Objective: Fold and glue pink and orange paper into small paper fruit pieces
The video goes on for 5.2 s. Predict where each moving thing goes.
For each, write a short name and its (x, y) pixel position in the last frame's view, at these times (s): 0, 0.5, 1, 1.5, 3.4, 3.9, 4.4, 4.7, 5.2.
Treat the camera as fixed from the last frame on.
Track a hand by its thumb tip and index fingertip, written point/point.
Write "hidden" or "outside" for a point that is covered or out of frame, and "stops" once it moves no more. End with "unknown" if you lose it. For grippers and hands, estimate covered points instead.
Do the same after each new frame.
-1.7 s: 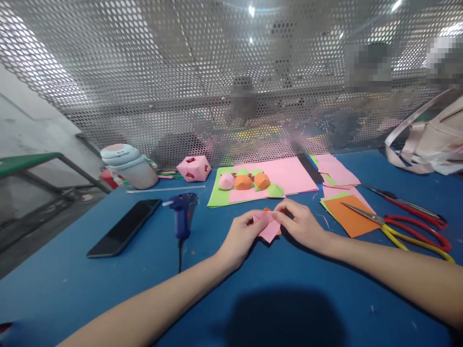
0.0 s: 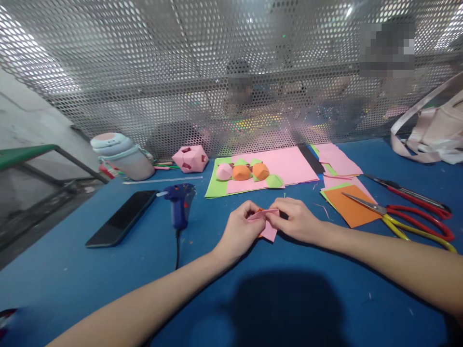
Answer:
folded pink and orange paper piece: (266, 224) (262, 217) (262, 215) (261, 215) (263, 222) (264, 223) (260, 220) (262, 223) (267, 224)
left hand: (264, 219)/(263, 218) (257, 218)/(254, 215) (257, 216)/(253, 212) (258, 216)/(253, 213) (263, 225)/(264, 217) (263, 225)/(263, 219) (261, 223)/(262, 215) (263, 221)/(264, 218) (266, 215)/(274, 220)
right hand: (270, 215)/(273, 221) (274, 205)/(276, 218) (271, 211)/(279, 222) (270, 215)/(276, 221) unknown

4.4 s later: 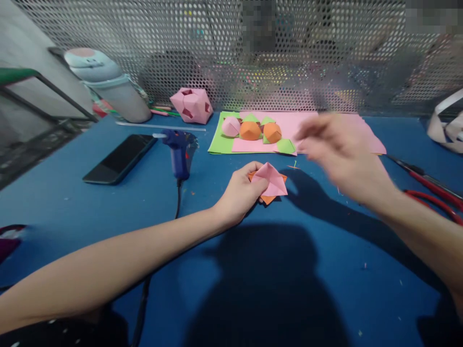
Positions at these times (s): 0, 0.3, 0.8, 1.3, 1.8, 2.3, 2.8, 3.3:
left hand: (269, 186)/(272, 178) (272, 183)/(273, 180) (277, 178)/(283, 185) (272, 180)/(276, 176) (274, 175)/(278, 178) (274, 180)/(280, 176) (276, 179)/(281, 175) (277, 180)/(282, 179)
right hand: (289, 161)/(287, 154) (276, 179)/(281, 191) (280, 182)/(286, 189) (287, 173)/(288, 178) (285, 175)/(288, 178) (285, 176)/(284, 179) stops

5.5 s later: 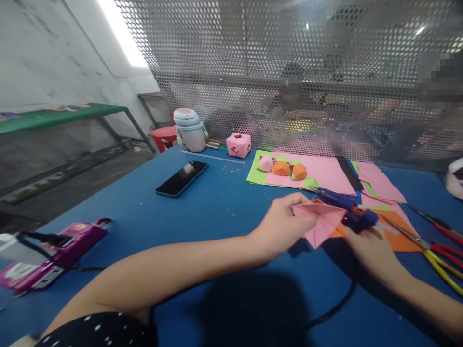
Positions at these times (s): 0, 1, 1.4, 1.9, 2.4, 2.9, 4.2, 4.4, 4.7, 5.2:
folded pink and orange paper piece: (320, 222) (304, 219) (304, 220) (305, 221) (306, 221) (306, 222) (306, 221) (306, 221) (305, 218) (306, 223)
blue hot glue gun: (346, 206) (349, 232) (348, 233) (343, 234) (347, 234) (346, 235) (349, 234) (348, 234) (367, 224) (364, 217)
left hand: (314, 220)/(315, 215) (307, 218)/(310, 216) (306, 220)/(311, 224) (309, 219)/(317, 220) (309, 220)/(317, 222) (308, 219)/(315, 223) (306, 220)/(311, 224) (306, 221)/(311, 224) (305, 219)/(312, 219) (308, 226)/(315, 223)
right hand: (334, 227)/(330, 228) (339, 244)/(342, 243) (337, 242)/(341, 242) (338, 245)/(340, 244) (338, 244)/(341, 244) (338, 244)/(343, 246) (341, 244)/(348, 246) (341, 243)/(346, 245) (351, 236)/(345, 236) (354, 233)/(345, 229)

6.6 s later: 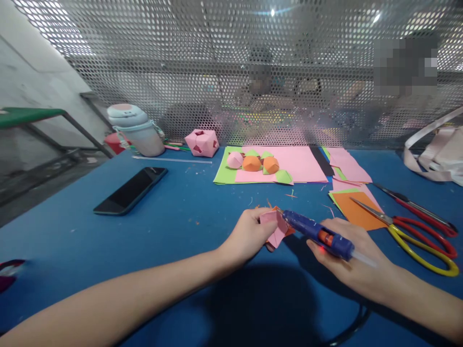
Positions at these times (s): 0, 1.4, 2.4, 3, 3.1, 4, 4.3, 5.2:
folded pink and orange paper piece: (276, 227) (279, 229) (293, 248) (293, 252) (293, 252) (294, 260) (295, 260) (292, 241)
blue hot glue gun: (319, 235) (318, 205) stops
left hand: (277, 226)/(286, 231) (281, 230)/(290, 231) (293, 233)/(290, 238) (293, 233)/(292, 243) (292, 232)/(292, 242) (294, 240)/(294, 249) (292, 239)/(292, 248) (281, 239)/(277, 236)

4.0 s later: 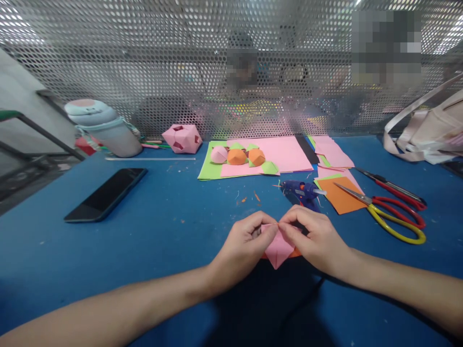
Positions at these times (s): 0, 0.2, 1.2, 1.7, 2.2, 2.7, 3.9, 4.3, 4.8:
folded pink and orange paper piece: (278, 246) (278, 246) (276, 229) (277, 241) (275, 236) (266, 219) (260, 215) stops
blue hot glue gun: (300, 191) (300, 191) (300, 191) (300, 191) (300, 191) hidden (296, 215) stops
left hand: (277, 227)/(278, 236) (276, 226)/(276, 236) (265, 228)/(261, 225) (279, 223)/(275, 222) (276, 219)/(274, 228) (264, 205)/(260, 216) (260, 201)/(257, 212) stops
right hand: (285, 225)/(284, 233) (285, 223)/(280, 232) (285, 223)/(284, 222) (284, 224)/(277, 226) (289, 221)/(280, 216) unknown

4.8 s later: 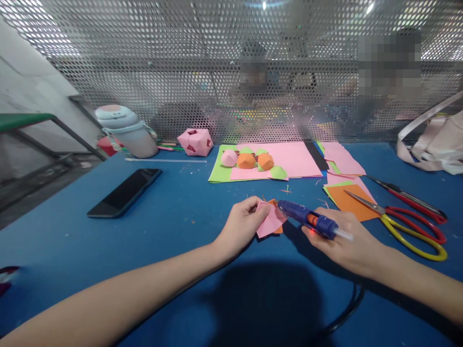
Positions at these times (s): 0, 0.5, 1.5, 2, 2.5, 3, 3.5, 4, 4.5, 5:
folded pink and orange paper piece: (270, 219) (270, 220) (270, 218) (269, 217) (275, 226) (287, 245) (289, 243) (289, 246) (289, 250) (290, 261)
blue hot glue gun: (309, 219) (306, 222) (311, 219) (315, 196) (312, 199) stops
left hand: (271, 207)/(266, 217) (271, 206)/(266, 218) (269, 206)/(265, 216) (268, 203)/(264, 214) (274, 211)/(269, 223) (287, 228)/(284, 238) (283, 224)/(282, 235) (282, 225)/(285, 234) (287, 230)/(285, 234) (281, 246)/(283, 248)
right hand: (305, 229)/(317, 235) (305, 232)/(317, 236) (306, 229)/(318, 236) (310, 204)/(306, 202) (318, 233)/(335, 245) (291, 229)/(292, 233) (295, 232)/(291, 227) (301, 234)/(290, 236) (302, 235)/(288, 238) (295, 241)/(294, 251)

